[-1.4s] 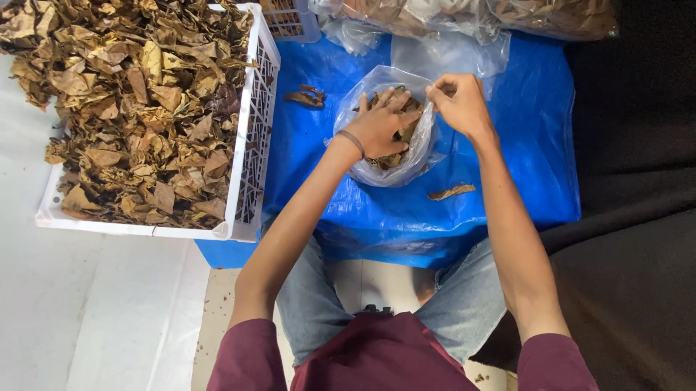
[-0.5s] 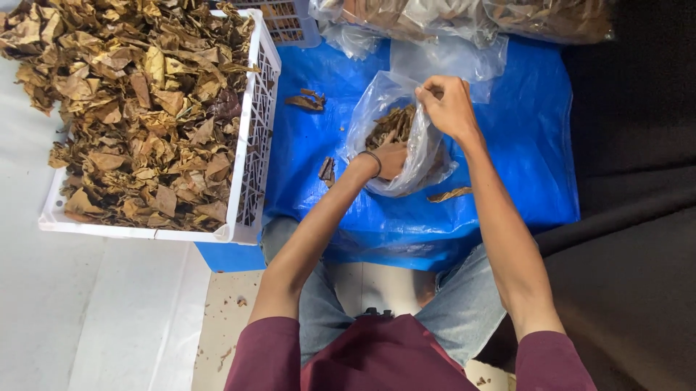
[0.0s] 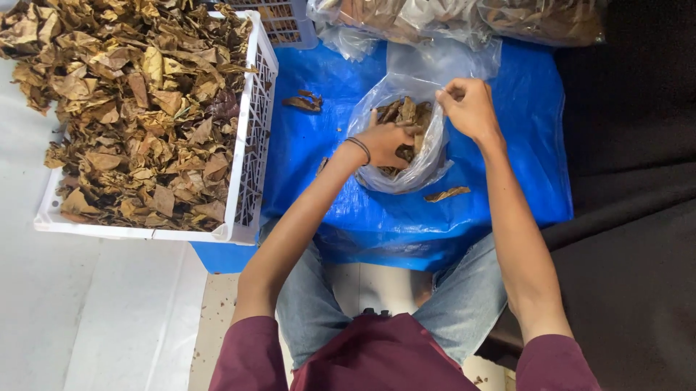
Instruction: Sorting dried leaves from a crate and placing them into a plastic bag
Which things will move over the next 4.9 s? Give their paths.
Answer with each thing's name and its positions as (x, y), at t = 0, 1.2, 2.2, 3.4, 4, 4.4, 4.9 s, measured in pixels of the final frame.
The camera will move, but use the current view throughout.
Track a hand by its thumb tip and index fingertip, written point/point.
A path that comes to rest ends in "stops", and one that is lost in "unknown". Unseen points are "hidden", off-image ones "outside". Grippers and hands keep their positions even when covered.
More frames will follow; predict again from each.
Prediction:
handful of dried leaves: hidden hidden hidden hidden (80, 81) (81, 75) (51, 55)
left hand: (409, 167)/(416, 149) (266, 65)/(269, 56) (31, 87)/outside outside (98, 127)/(62, 83) (83, 114)/(54, 81) (28, 74)/(20, 63)
right hand: (441, 96)/(440, 104) (339, 46)/(345, 40) unknown

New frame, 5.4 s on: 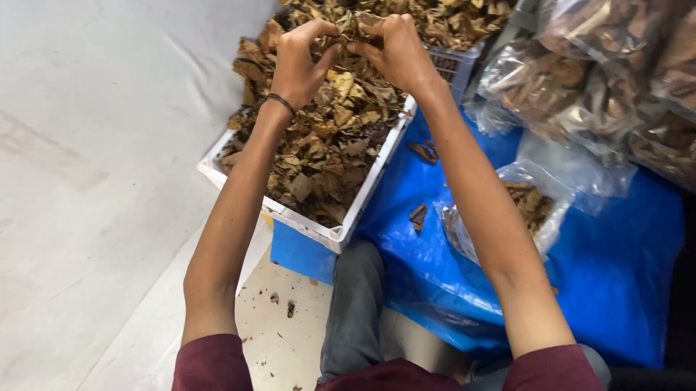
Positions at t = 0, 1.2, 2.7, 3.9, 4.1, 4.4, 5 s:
handful of dried leaves: (348, 33) (548, 181) (531, 203) (510, 203) (510, 201) (514, 201) hidden
left hand: (339, 49)/(338, 32) (529, 179)/(536, 169) (528, 233)/(542, 224) (507, 239)/(496, 240) (507, 240)/(498, 237) (504, 236)/(507, 228) (482, 185)/(487, 184)
right hand: (353, 48)/(360, 31) (546, 186)/(561, 179) (550, 207)/(549, 198) (523, 218)/(520, 213) (522, 216)/(517, 217) (526, 215)/(527, 213) (504, 156)/(503, 144)

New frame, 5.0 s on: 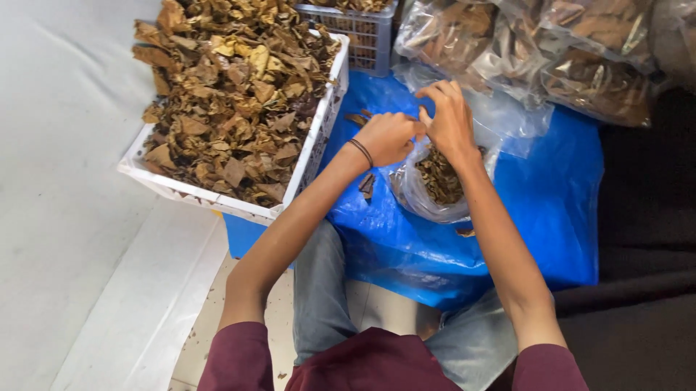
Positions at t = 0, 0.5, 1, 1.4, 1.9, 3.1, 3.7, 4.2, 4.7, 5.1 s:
handful of dried leaves: hidden hidden hidden hidden (194, 48) (197, 61) (189, 36) (183, 5) (200, 0) outside
left hand: (407, 143)/(412, 141) (270, 73)/(279, 74) (168, 60)/(162, 44) (186, 67)/(169, 35) (189, 79)/(183, 53) (180, 72)/(184, 46) (171, 46)/(169, 20) (169, 25)/outside (187, 22)/outside (236, 15)/outside
right hand: (423, 111)/(420, 100) (329, 55)/(325, 36) (238, 37)/outside (210, 40)/outside (215, 49)/(204, 26) (232, 70)/(213, 61) (220, 42)/(203, 36) (217, 23)/outside (235, 20)/(214, 0) (281, 19)/outside

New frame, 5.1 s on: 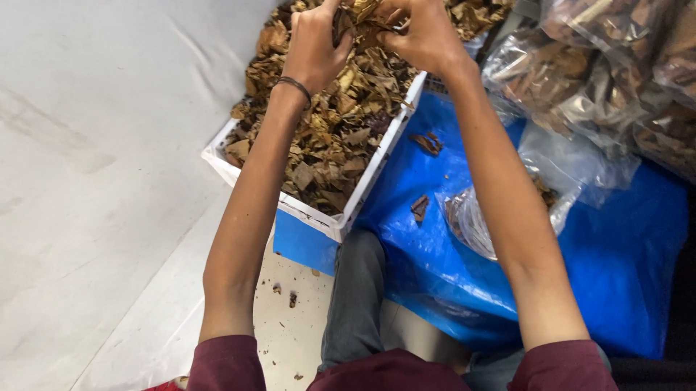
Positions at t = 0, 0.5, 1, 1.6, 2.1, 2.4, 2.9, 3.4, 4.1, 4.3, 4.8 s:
handful of dried leaves: (363, 15) (506, 79) (554, 168) (549, 185) (548, 198) (535, 202) (535, 207) hidden hidden hidden hidden
left hand: (345, 31)/outside (487, 88)/(502, 65) (530, 172)/(551, 152) (543, 193)/(547, 178) (531, 199)/(540, 194) (524, 202)/(537, 198) (527, 203)/(546, 196) (527, 216)/(543, 205) (523, 224)/(529, 214) (523, 223)/(521, 215) (532, 219)/(525, 215)
right hand: (387, 40)/(382, 15) (515, 110)/(519, 94) (554, 189)/(559, 177) (544, 198)/(553, 184) (555, 202)/(565, 188) (548, 203)/(547, 201) (545, 207)/(543, 203) (567, 202)/(567, 195) (561, 208)/(558, 201) (560, 202)/(557, 196) (562, 201)/(559, 195)

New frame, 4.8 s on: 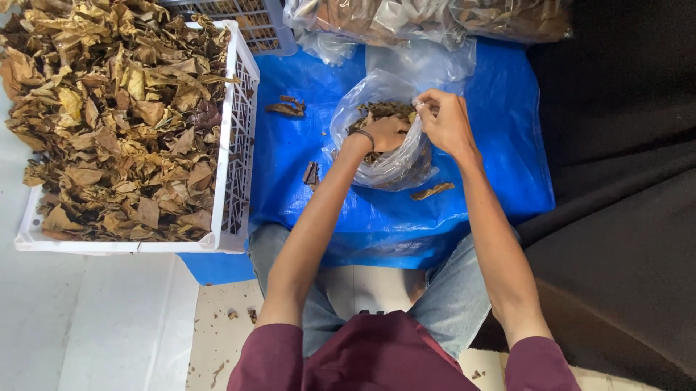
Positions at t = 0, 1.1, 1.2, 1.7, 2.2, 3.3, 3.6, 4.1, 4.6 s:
open clear plastic bag of dried leaves: (382, 130) (392, 131) (392, 130) (392, 130) (392, 132) (364, 133) stops
handful of dried leaves: hidden hidden hidden hidden hidden hidden hidden (112, 165) (97, 168)
left hand: (413, 134)/(410, 131) (408, 140)/(413, 130) (407, 140)/(412, 128) (416, 141)/(418, 133) (416, 133)/(418, 127) (105, 128)/(100, 113) (96, 178)/(65, 154) (96, 187)/(90, 174) (87, 178)/(83, 162)
right hand: (422, 106)/(417, 100) (427, 98)/(420, 94) (427, 98)/(420, 94) (425, 106)/(420, 100) (430, 107)/(430, 99) (160, 124)/(139, 105) (136, 165)/(110, 135) (144, 149)/(130, 144) (120, 166)/(97, 157)

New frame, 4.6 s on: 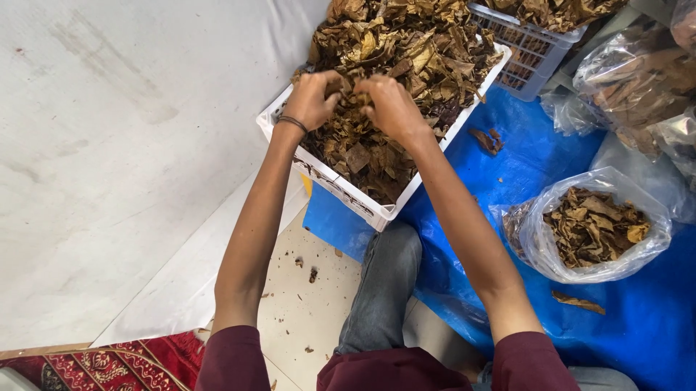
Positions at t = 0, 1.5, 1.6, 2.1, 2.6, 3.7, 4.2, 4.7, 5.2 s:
handful of dried leaves: (349, 96) (358, 88) (359, 85) (362, 86) (384, 78) (647, 153) (623, 220) (607, 222) (595, 225)
left hand: (336, 97)/(343, 84) (348, 89)/(350, 73) (354, 91)/(354, 71) (357, 102)/(357, 66) (369, 96)/(382, 57) (619, 162)/(641, 139) (592, 219)/(617, 200) (571, 212)/(601, 196) (533, 207)/(532, 194)
right hand: (366, 106)/(358, 88) (375, 97)/(373, 90) (375, 97)/(372, 87) (368, 107)/(378, 75) (394, 89)/(394, 68) (633, 168)/(654, 143) (630, 232)/(641, 210) (610, 238)/(618, 219) (592, 233)/(595, 214)

